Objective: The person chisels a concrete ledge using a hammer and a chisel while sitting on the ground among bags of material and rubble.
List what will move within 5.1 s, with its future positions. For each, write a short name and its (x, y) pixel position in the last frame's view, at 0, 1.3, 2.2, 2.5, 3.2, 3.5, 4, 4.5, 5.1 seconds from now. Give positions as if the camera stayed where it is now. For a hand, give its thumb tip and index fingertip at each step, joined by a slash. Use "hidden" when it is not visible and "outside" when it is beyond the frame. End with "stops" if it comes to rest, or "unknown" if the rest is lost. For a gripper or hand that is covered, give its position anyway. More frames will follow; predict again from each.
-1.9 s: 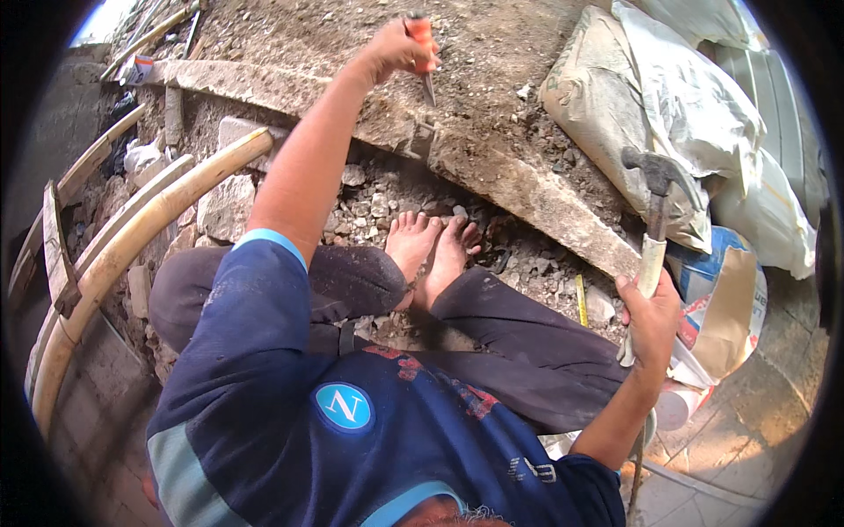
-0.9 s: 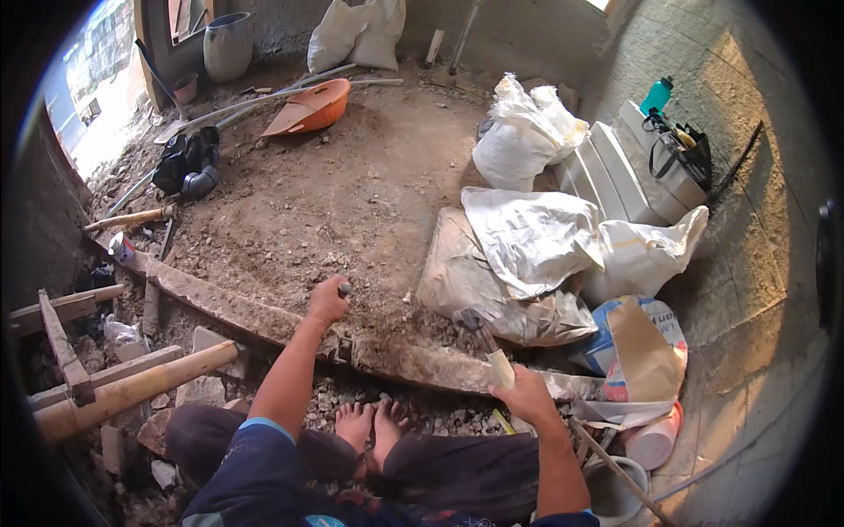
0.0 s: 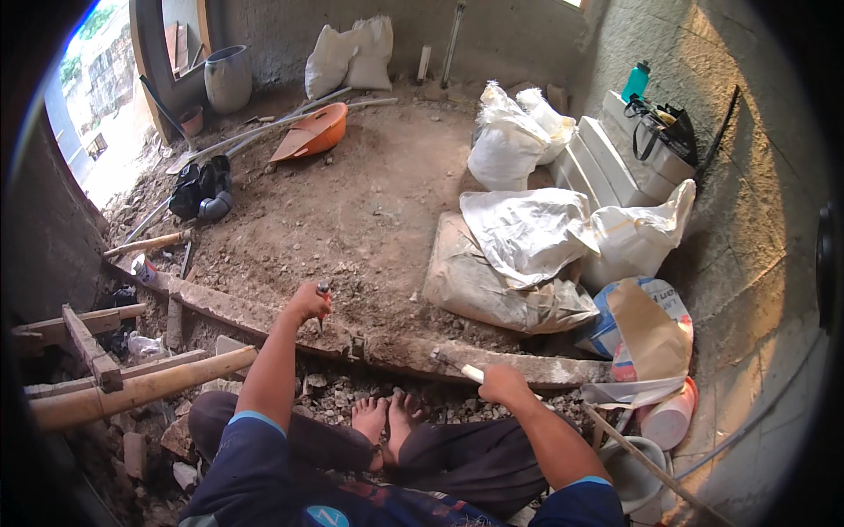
claw hammer with white handle: (475, 373) (496, 361) (491, 360) (483, 365) (483, 367) (482, 367) (480, 366) (485, 365) (493, 368)
chisel with orange handle: (322, 303) (324, 304) (325, 305) (319, 304) (320, 304) (321, 304) (318, 304) (324, 295) (358, 297)
left hand: (330, 309)/(328, 299) (335, 311)/(329, 306) (336, 313)/(329, 306) (332, 308)/(324, 302) (328, 306)/(323, 298) (328, 306)/(322, 296) (328, 307)/(319, 294) (328, 298)/(324, 293) (364, 301)/(360, 291)
right hand: (490, 389)/(490, 383) (492, 370)/(506, 363) (489, 368)/(505, 366) (480, 374)/(495, 373) (480, 376)/(496, 371) (479, 375)/(497, 372) (478, 376)/(494, 374) (484, 376)/(499, 370) (491, 375)/(509, 370)

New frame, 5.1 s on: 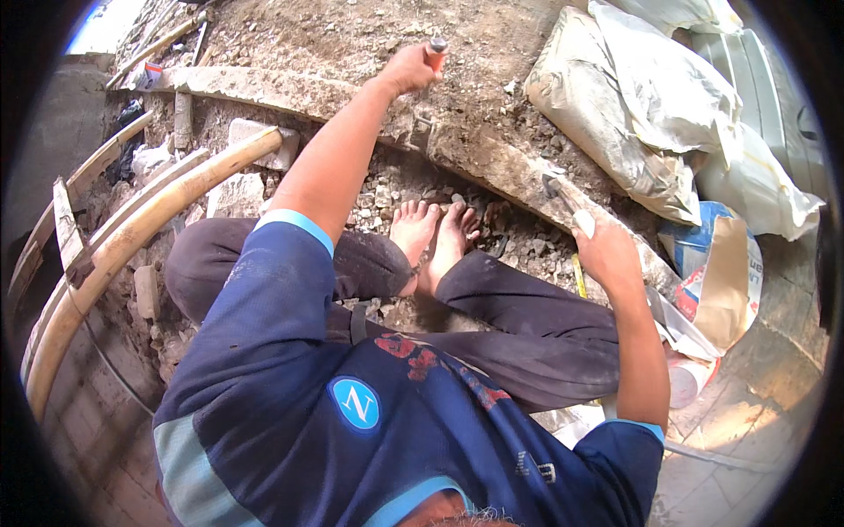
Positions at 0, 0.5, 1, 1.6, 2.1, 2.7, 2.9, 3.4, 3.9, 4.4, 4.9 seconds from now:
claw hammer with white handle: (585, 224) (586, 221) (587, 221) (589, 223) (590, 223) (578, 154) (532, 130) (518, 140) (508, 141) (524, 111) (538, 75)
chisel with orange handle: (431, 69) (431, 82) (432, 86) (436, 87) stops
left hand: (440, 75)/(436, 61) (441, 84)/(442, 74) (441, 94)/(438, 84) (446, 92)/(442, 77) (447, 99)/(449, 86) (446, 95)/(440, 78) (450, 93)/(442, 77) (449, 95)/(447, 84) (451, 101)/(443, 87) stops
right hand: (582, 233)/(599, 235) (581, 231)/(602, 231) (582, 233)/(602, 230) (583, 231)/(603, 232) (584, 230)/(603, 233) (565, 175)/(573, 171) (514, 139)/(522, 140) (503, 159)/(516, 156) (492, 155)/(505, 154) (525, 137)/(533, 130) (535, 109)/(542, 99)

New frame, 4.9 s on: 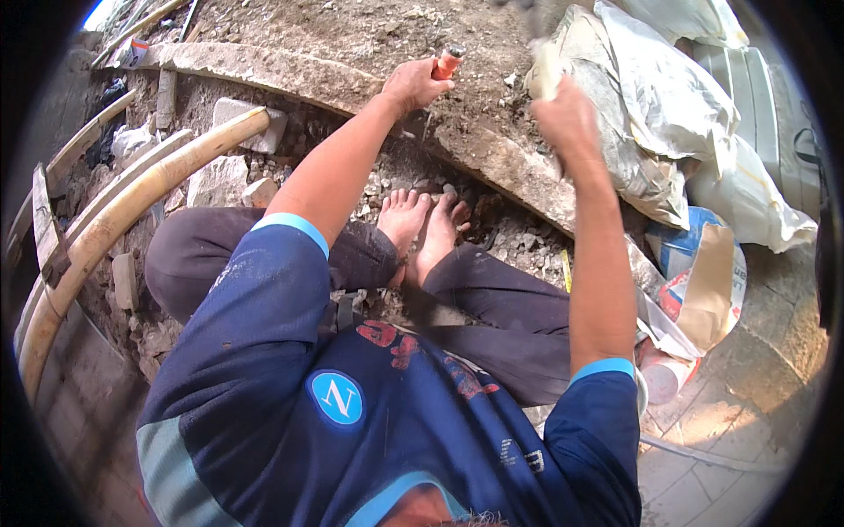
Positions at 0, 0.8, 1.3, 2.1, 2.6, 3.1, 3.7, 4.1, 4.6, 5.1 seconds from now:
claw hammer with white handle: (547, 72) (545, 49) (584, 37) (582, 26) (507, 77) (560, 59) (555, 33) (562, 17) (606, 23) (518, 78)
right hand: (541, 106)/(548, 96) (545, 87)/(549, 75) (559, 52)/(567, 44) (554, 43)/(559, 40) (511, 96)/(517, 89) (542, 79)/(546, 83) (547, 68)/(551, 63) (552, 51)/(556, 48) (574, 33)/(574, 43) (526, 95)/(530, 93)

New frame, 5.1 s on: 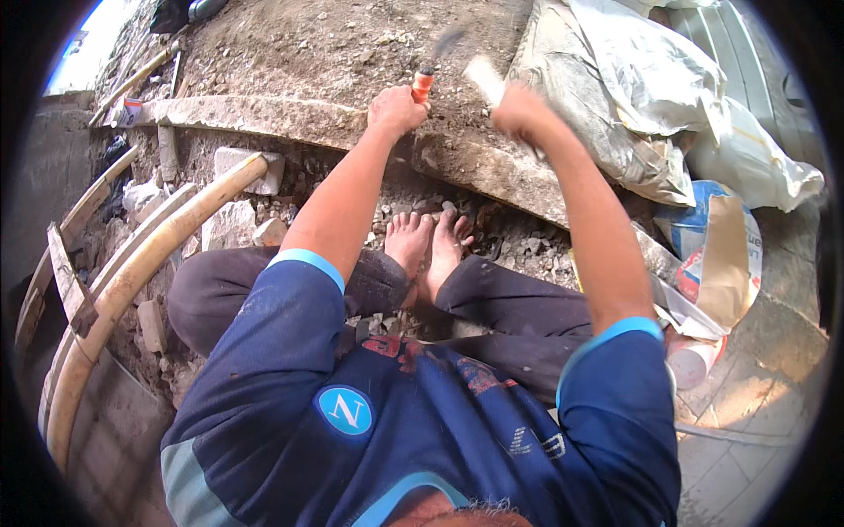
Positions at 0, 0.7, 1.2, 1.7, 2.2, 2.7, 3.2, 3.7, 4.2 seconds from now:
claw hammer with white handle: (489, 84) (530, 48) (488, 92) (512, 50) (531, 45) (485, 92) (533, 90) (622, 201) (613, 201)
chisel with orange handle: (418, 101) (417, 103) (419, 106) (417, 109) (417, 109) (414, 110) (415, 104) (417, 109) (374, 64)
left hand: (421, 105)/(409, 99) (423, 106)/(407, 100) (420, 105)/(409, 105) (415, 109)/(407, 108) (416, 109)/(406, 107) (414, 107)/(403, 109) (419, 105)/(411, 98) (425, 100)/(420, 106) (392, 15)/(383, 26)
right hand: (500, 100)/(505, 96) (513, 78)/(517, 79) (502, 119)/(503, 117) (513, 87)/(515, 86) (510, 83)/(512, 82) (497, 122)/(496, 116) (540, 127)/(541, 123) (610, 243)/(617, 229) (605, 245)/(612, 230)

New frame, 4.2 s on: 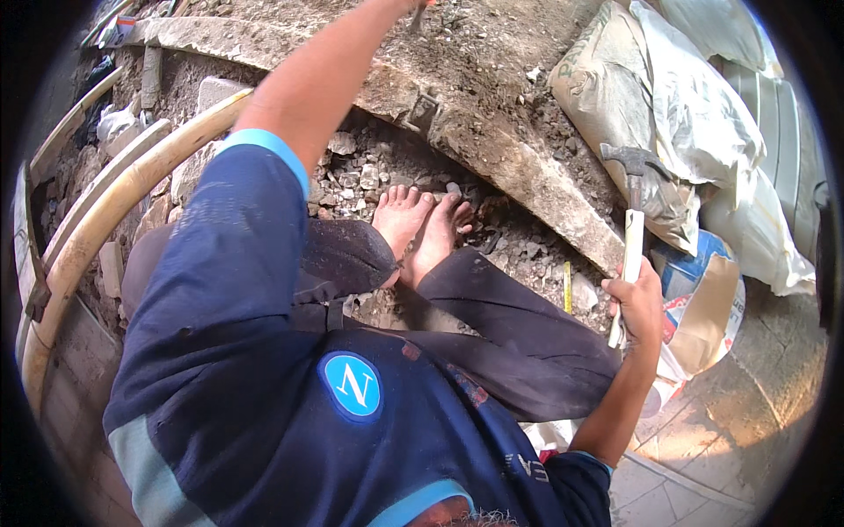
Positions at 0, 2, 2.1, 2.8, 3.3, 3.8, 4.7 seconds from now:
claw hammer with white handle: (633, 244) (630, 243) (630, 243) (629, 241) (617, 162) (568, 80) (635, 27)
chisel with orange handle: (419, 13) (473, 34) (474, 27) (462, 32) (460, 40) stops
left hand: outside (475, 44)/(481, 24) (477, 36)/(477, 23) (475, 36)/(473, 22) (476, 43)/(475, 27) (479, 52)/(476, 40) (475, 51)/(478, 37)
right hand: (611, 283)/(622, 271) (609, 285)/(619, 270) (608, 285)/(619, 270) (608, 284)/(618, 271) (598, 187)/(604, 184) (587, 104)/(589, 94) (609, 60)/(616, 53)

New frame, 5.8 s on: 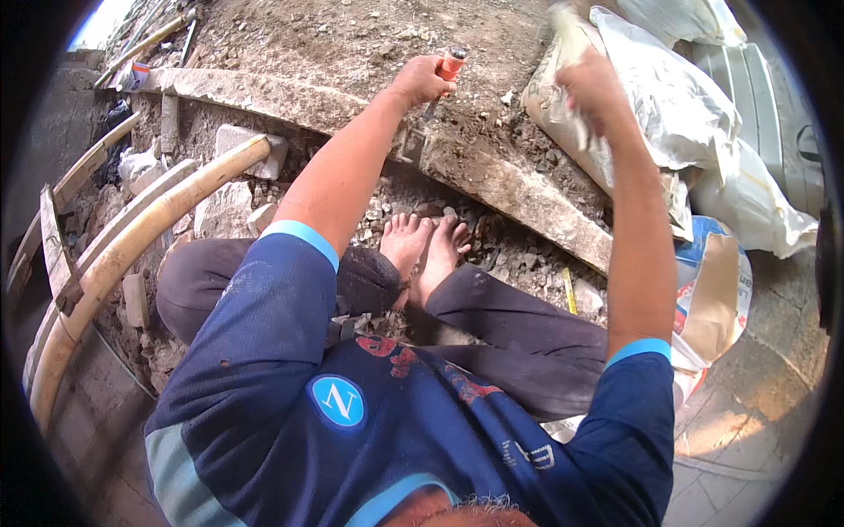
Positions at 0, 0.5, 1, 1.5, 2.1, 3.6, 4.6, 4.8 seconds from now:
claw hammer with white handle: (571, 37) (605, 24) (588, 49) (658, 190) (659, 246) (642, 232) (532, 122) (587, 86)
chisel with orange handle: (443, 80) (440, 83) (420, 41) (433, 79) (419, 41) (450, 87) (445, 98) (438, 99)
left hand: (451, 83)/(448, 70) (452, 84)/(448, 74) (432, 47)/(428, 33) (442, 81)/(442, 63) (424, 43)/(417, 42) (467, 97)/(453, 76) (458, 107)/(454, 94) (443, 106)/(441, 98)
right hand: (560, 73)/(561, 71) (555, 70)/(562, 77) (563, 79)/(569, 73) (635, 227)/(645, 215) (629, 264)/(641, 256) (615, 263)/(627, 252) (549, 146)/(550, 137) (566, 125)/(569, 117)

